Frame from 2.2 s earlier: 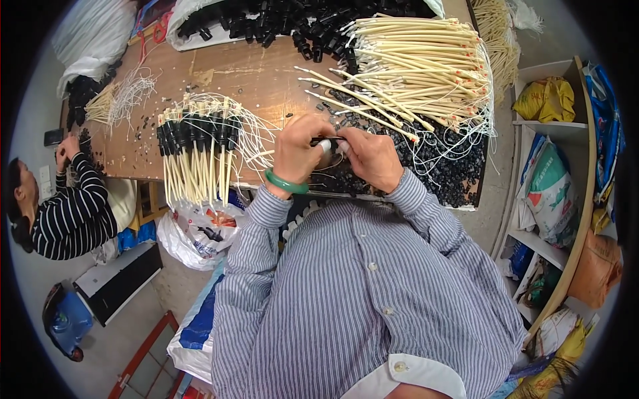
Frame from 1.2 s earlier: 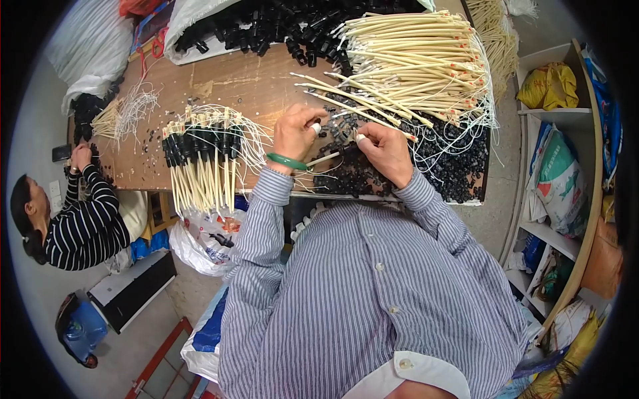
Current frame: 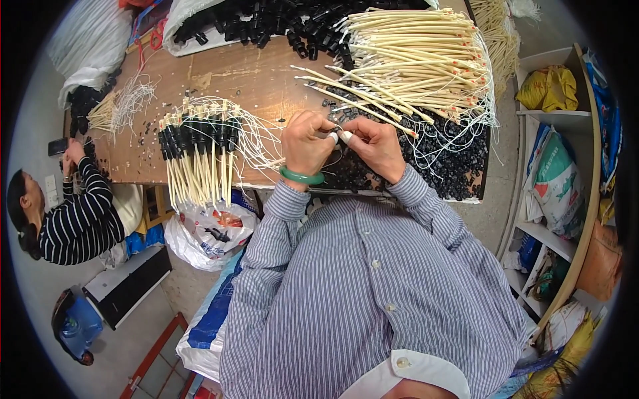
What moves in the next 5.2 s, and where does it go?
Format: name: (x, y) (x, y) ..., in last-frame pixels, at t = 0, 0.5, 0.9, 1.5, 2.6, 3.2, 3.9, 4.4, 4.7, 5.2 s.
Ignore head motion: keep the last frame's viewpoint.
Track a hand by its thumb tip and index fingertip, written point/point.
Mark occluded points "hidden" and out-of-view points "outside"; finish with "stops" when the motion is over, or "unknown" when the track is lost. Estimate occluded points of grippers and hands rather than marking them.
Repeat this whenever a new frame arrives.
cream tube with white string: hidden hidden (312, 145) (243, 154) (210, 153) stops
black plastic connector: hidden hidden (326, 136) (262, 136) (220, 125) stops
cream tube with white string: (367, 109) (367, 109) (367, 109) hidden (339, 99) (330, 137) (366, 136) (329, 108) (331, 118) (268, 173)
black plastic connector: hidden hidden hidden hidden (278, 92) (292, 123) (335, 143) (318, 130) (316, 131) hidden
left hand: (331, 132)/(333, 126) (327, 136)/(332, 124) (326, 148)/(334, 131) (240, 148)/(238, 144) (287, 95)/(288, 83) (300, 125)/(307, 123) (353, 147)/(352, 136) (325, 137)/(326, 120) (309, 144)/(318, 123) (320, 153)/(336, 131)
right hand: (345, 137)/(345, 136) (353, 137)/(347, 128) (347, 144)/(345, 136) (298, 148)/(296, 133) (373, 122)/(366, 112) (366, 155)/(357, 140) (363, 123)/(362, 102) (342, 151)/(337, 140) (348, 140)/(345, 134) (349, 145)/(343, 137)

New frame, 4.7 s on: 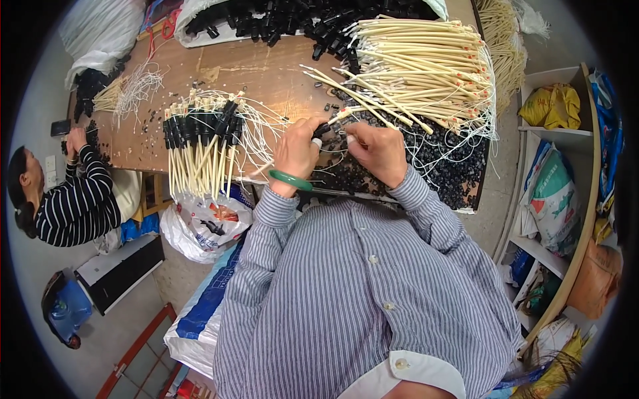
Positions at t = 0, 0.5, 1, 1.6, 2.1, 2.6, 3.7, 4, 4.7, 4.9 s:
cream tube with white string: (335, 119) (272, 166) (302, 151) (337, 135) (293, 158) (283, 154) (213, 157) (196, 157) hidden hidden
black plastic connector: (321, 131) hidden hidden hidden hidden hidden (230, 141) (205, 131) hidden hidden
left hand: (313, 142)/(323, 122) (323, 151)/(339, 132) (333, 140)/(341, 135) (332, 98)/(336, 86) (343, 132)/(359, 124) (332, 142)/(339, 130) (229, 147)/(227, 132) (203, 143)/(196, 123) (131, 150)/(138, 146) (140, 136)/(140, 125)
right hand: (351, 141)/(348, 134) (351, 145)/(346, 138) (352, 145)/(346, 137) (376, 123)/(372, 123) (359, 140)/(357, 142) (356, 147)/(351, 136) (349, 118)/(353, 98) (295, 162)/(289, 149) (242, 177)/(235, 166) (265, 162)/(258, 149)

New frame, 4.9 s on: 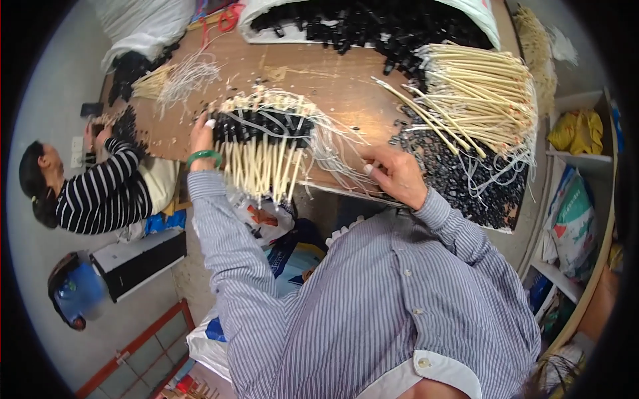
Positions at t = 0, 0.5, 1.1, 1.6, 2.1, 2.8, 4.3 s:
cream tube with white string: hidden (449, 102) (450, 115) (449, 124) (444, 131) (454, 148) (398, 149)
black plastic connector: hidden hidden (390, 78) (396, 100) (412, 113) (436, 148) (426, 153)
left hand: (206, 123)/(206, 112) (429, 57)/(445, 38) (390, 85)/(403, 70) (390, 95)/(405, 88) (411, 119)/(423, 110) (430, 157)/(441, 135) (370, 149)/(369, 110)
right hand: (370, 167)/(365, 154) (455, 126)/(455, 113) (480, 126)/(480, 118) (481, 145)/(479, 136) (467, 158)/(462, 144) (446, 153)/(444, 147) (446, 158)/(442, 156)

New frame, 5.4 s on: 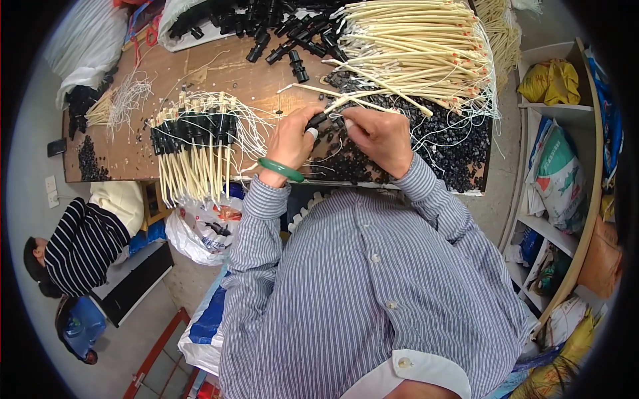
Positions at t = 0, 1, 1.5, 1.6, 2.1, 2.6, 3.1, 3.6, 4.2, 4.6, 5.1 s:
cream tube with white string: (332, 107) (329, 138) (328, 153) (318, 154) (271, 162) (257, 167) (181, 166) hidden hidden hidden hidden
black plastic connector: (316, 121) hidden hidden hidden hidden (323, 131) (192, 149) hidden hidden hidden hidden
cream tube with white string: (347, 98) (347, 98) (347, 98) (347, 98) (347, 98) (347, 98) (347, 98) (347, 98) (348, 85) (345, 122) (302, 94)
black plastic connector: (298, 67) (298, 67) (298, 67) (298, 67) (298, 67) (298, 67) (298, 67) (298, 67) (278, 85) (316, 115) (291, 111)
left hand: (309, 129)/(320, 109) (321, 139)/(330, 124) (320, 119)/(330, 92) (333, 122)/(348, 93) (325, 137)/(330, 112) (320, 136)/(328, 120) (194, 153)/(189, 141) (195, 116)/(186, 98) (281, 85)/(284, 69) (319, 107)/(331, 100) (313, 119)/(307, 107)
right hand: (355, 126)/(347, 115) (344, 146)/(338, 142) (358, 127)/(354, 126) (350, 125)/(347, 125) (345, 130)/(343, 129) (350, 137)/(341, 130) (295, 128)/(285, 99) (327, 119)/(323, 109) (385, 112)/(383, 109) (375, 134)/(367, 122) (350, 141)/(349, 131)

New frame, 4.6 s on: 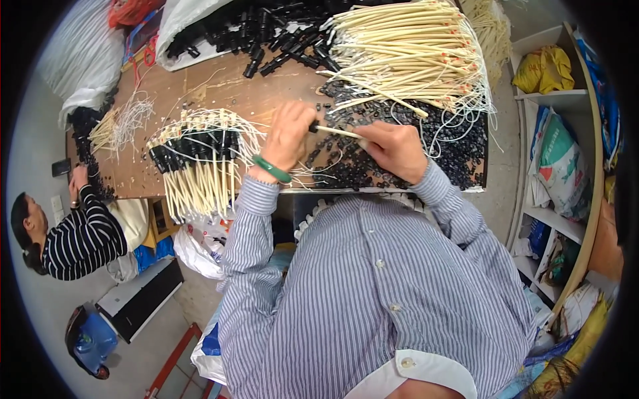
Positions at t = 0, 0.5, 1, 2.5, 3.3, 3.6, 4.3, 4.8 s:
cream tube with white string: (337, 132) (296, 108) (323, 123) (274, 153) (344, 127) (327, 126) (290, 124) (318, 119)
black plastic connector: (313, 127) (288, 124) (312, 134) hidden (322, 137) (313, 135) (292, 131) (315, 131)
left hand: (312, 120)/(323, 112) (307, 132)/(301, 120) (296, 147)/(308, 125) (330, 124)/(343, 100) (320, 148)/(328, 132) (304, 153)/(314, 135) (276, 153)/(279, 136) (304, 149)/(309, 134)
right hand: (367, 141)/(358, 130) (342, 150)/(340, 140) (337, 138)/(332, 132) (342, 128)/(337, 129) (342, 144)/(337, 136) (325, 150)/(317, 134) (315, 156)/(307, 148) (329, 153)/(322, 147)

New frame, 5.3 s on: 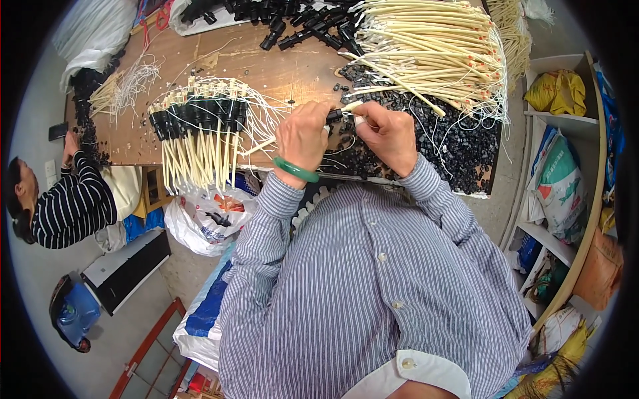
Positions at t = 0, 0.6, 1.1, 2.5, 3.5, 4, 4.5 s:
cream tube with white string: (345, 110) (345, 119) (344, 127) (368, 108) (215, 178) hidden hidden
black plastic connector: (333, 116) hidden hidden (347, 116) (280, 127) (131, 140) hidden
left hand: (314, 125)/(329, 105) (333, 125)/(344, 113) (332, 80)/(342, 69) (346, 124)/(355, 107) (269, 140)/(273, 120) (133, 151)/(124, 137) (295, 42)/(304, 25)
right hand: (362, 122)/(360, 115) (356, 128)/(350, 122) (388, 117)/(383, 114) (378, 127)/(367, 114) (311, 148)/(299, 134) (264, 166)/(248, 151) (425, 82)/(424, 76)

